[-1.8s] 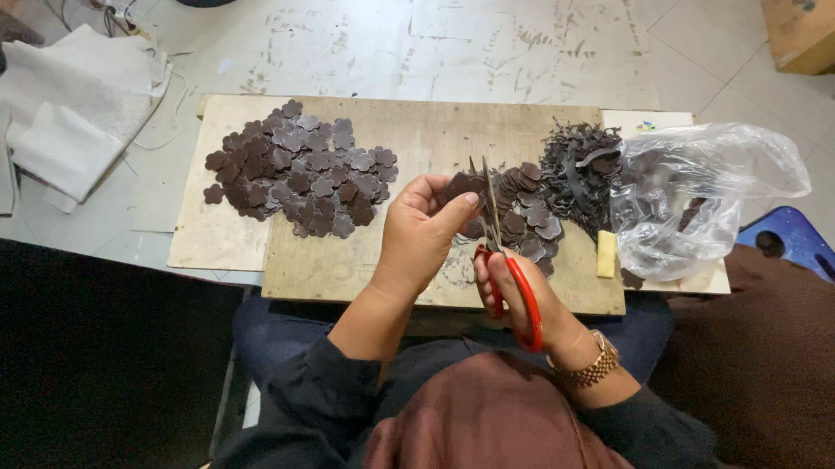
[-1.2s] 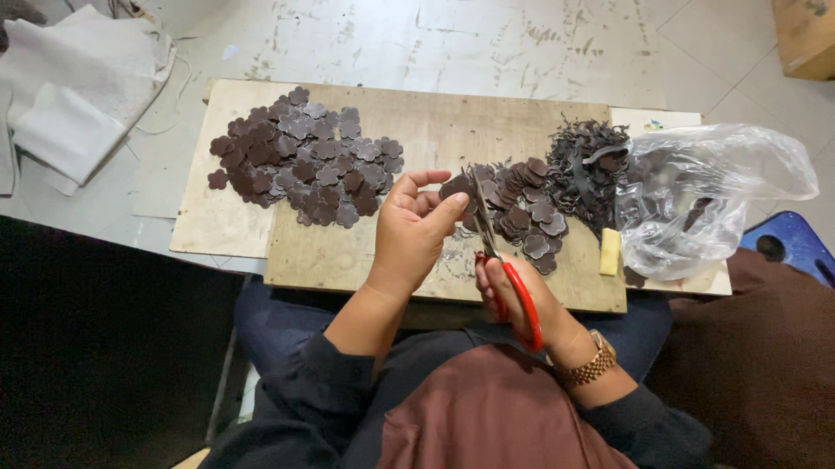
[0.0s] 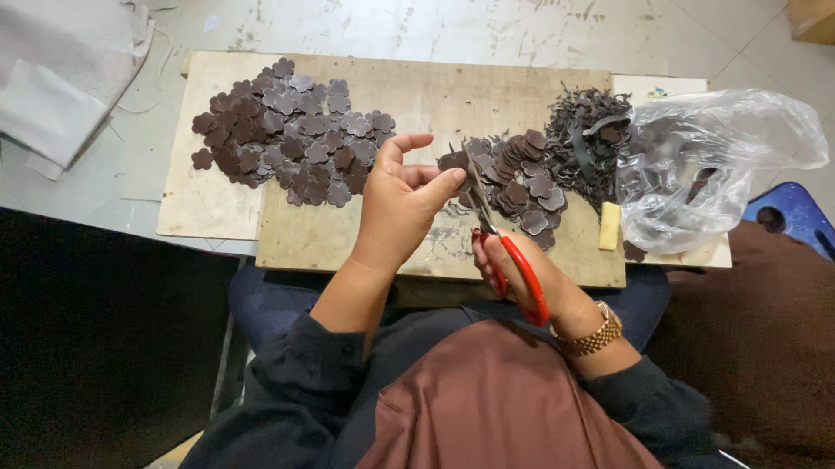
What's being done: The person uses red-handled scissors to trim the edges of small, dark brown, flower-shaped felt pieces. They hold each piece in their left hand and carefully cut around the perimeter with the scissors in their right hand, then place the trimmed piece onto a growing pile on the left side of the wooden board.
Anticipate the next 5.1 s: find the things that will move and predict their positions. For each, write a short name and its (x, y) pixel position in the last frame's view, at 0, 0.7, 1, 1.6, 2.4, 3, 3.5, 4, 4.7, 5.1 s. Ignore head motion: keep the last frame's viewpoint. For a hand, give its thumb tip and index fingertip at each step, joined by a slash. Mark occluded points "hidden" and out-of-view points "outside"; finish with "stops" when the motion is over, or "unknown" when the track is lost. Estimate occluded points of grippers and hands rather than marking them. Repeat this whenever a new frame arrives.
dark brown flower-shaped felt piece: (454, 167) (455, 165) (456, 170) (457, 173) (460, 183) (462, 181) (462, 181) (466, 186) stops
left hand: (457, 173)/(431, 141) (455, 172)/(430, 141) (459, 177)/(436, 148) (458, 175)/(446, 161) (466, 188)/(456, 178) (466, 188)/(461, 181) (466, 187)/(461, 182) (466, 189)/(464, 187) stops
right hand: (489, 236)/(486, 264) (484, 237)/(478, 262) (478, 238)/(474, 259) (480, 232)/(476, 256) (490, 244)/(465, 259) (486, 242)/(474, 260) stops

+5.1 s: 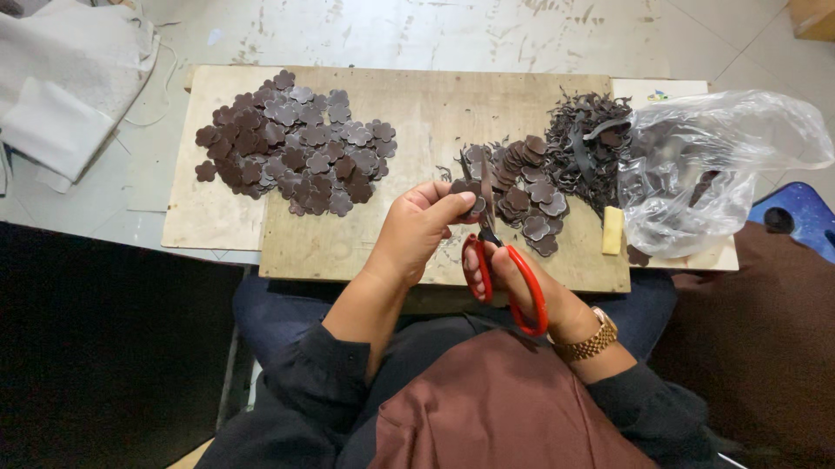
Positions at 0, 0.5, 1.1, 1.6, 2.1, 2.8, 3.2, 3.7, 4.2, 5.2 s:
dark brown flower-shaped felt piece: (467, 198) (468, 195) (476, 192) (474, 190) (465, 189) (457, 196) (459, 197) (458, 197) (454, 195) (443, 190)
left hand: (467, 196)/(467, 198) (467, 193)/(469, 198) (475, 194)/(471, 202) (470, 191)/(468, 196) (461, 187)/(462, 190) (456, 192)/(451, 194) (457, 191)/(453, 194) (458, 191)/(454, 194) (453, 189)/(449, 194) (446, 185)/(442, 189)
right hand: (501, 250)/(473, 272) (502, 249)/(471, 273) (496, 236)/(480, 265) (496, 236)/(483, 265) (493, 235)/(487, 268) (489, 246)/(482, 271) (492, 245)/(484, 272) (491, 243)/(486, 275) (491, 244)/(490, 277) (487, 248)/(495, 285)

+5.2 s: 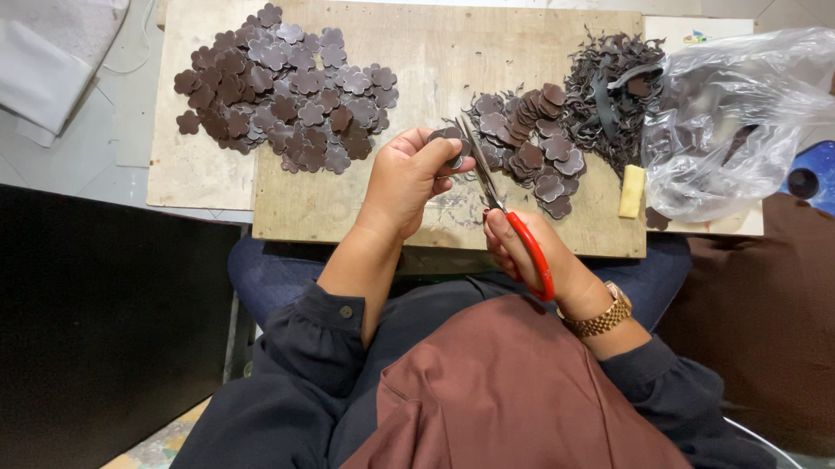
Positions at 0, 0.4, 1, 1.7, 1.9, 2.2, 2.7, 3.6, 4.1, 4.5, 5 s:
left hand: (452, 141)/(448, 145) (459, 147)/(456, 152) (456, 148)/(454, 152) (460, 147)/(459, 153) (465, 150)/(470, 154) (462, 150)/(468, 154) (468, 151)/(472, 158) (458, 147)/(466, 154) (463, 157)/(468, 167) stops

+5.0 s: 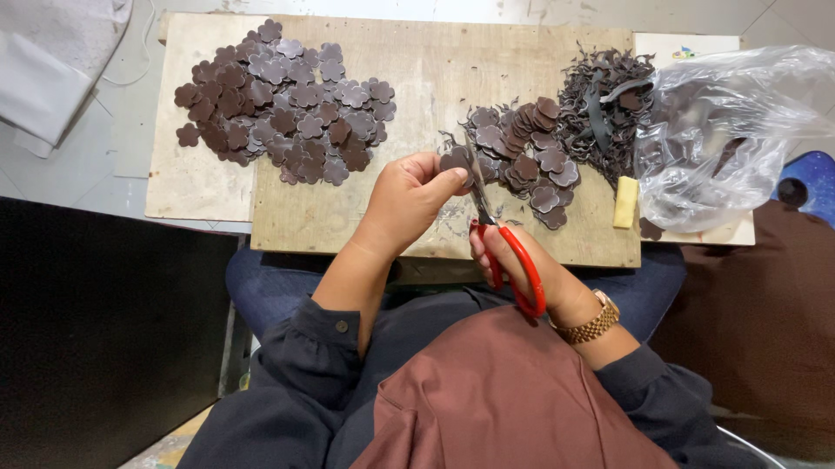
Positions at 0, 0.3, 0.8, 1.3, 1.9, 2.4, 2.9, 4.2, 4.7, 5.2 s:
left hand: (460, 171)/(467, 178) (461, 171)/(466, 179) (460, 169)/(458, 173) (464, 171)/(462, 170) (464, 174)/(460, 173) (463, 176)/(462, 179) (464, 171)/(464, 169) (465, 170)/(459, 177) (454, 164)/(452, 172) (450, 162)/(449, 169)

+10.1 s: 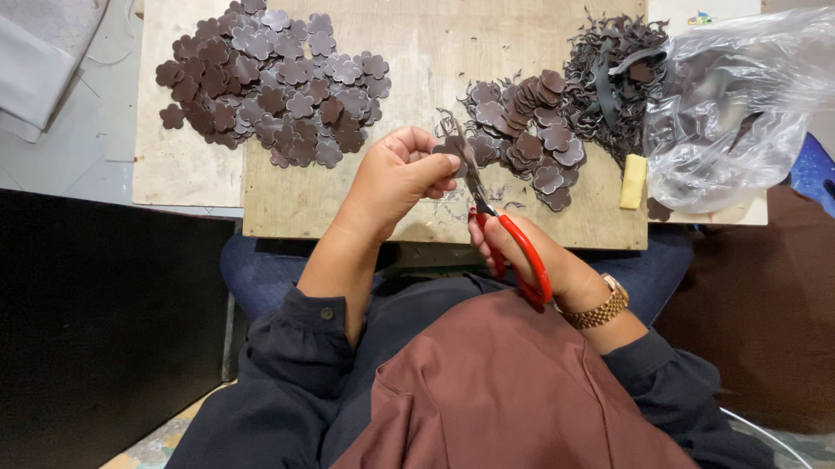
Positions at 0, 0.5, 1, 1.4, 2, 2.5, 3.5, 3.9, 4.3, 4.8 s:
dark brown flower-shaped felt piece: (450, 155) (459, 164) (461, 159) (474, 166) (473, 164) (463, 164) (448, 162) stops
left hand: (450, 157)/(443, 153) (459, 166)/(451, 163) (462, 162)/(456, 158) (469, 172)/(465, 165) (467, 163)/(463, 162) (459, 157)/(455, 157) (446, 150)/(445, 156) stops
right hand: (488, 219)/(479, 243) (491, 221)/(472, 244) (493, 214)/(474, 245) (496, 214)/(473, 241) (497, 210)/(487, 246) (492, 210)/(492, 244) (488, 210)/(500, 247) (488, 212)/(496, 246) (488, 213)/(488, 248) (488, 211)/(496, 248)

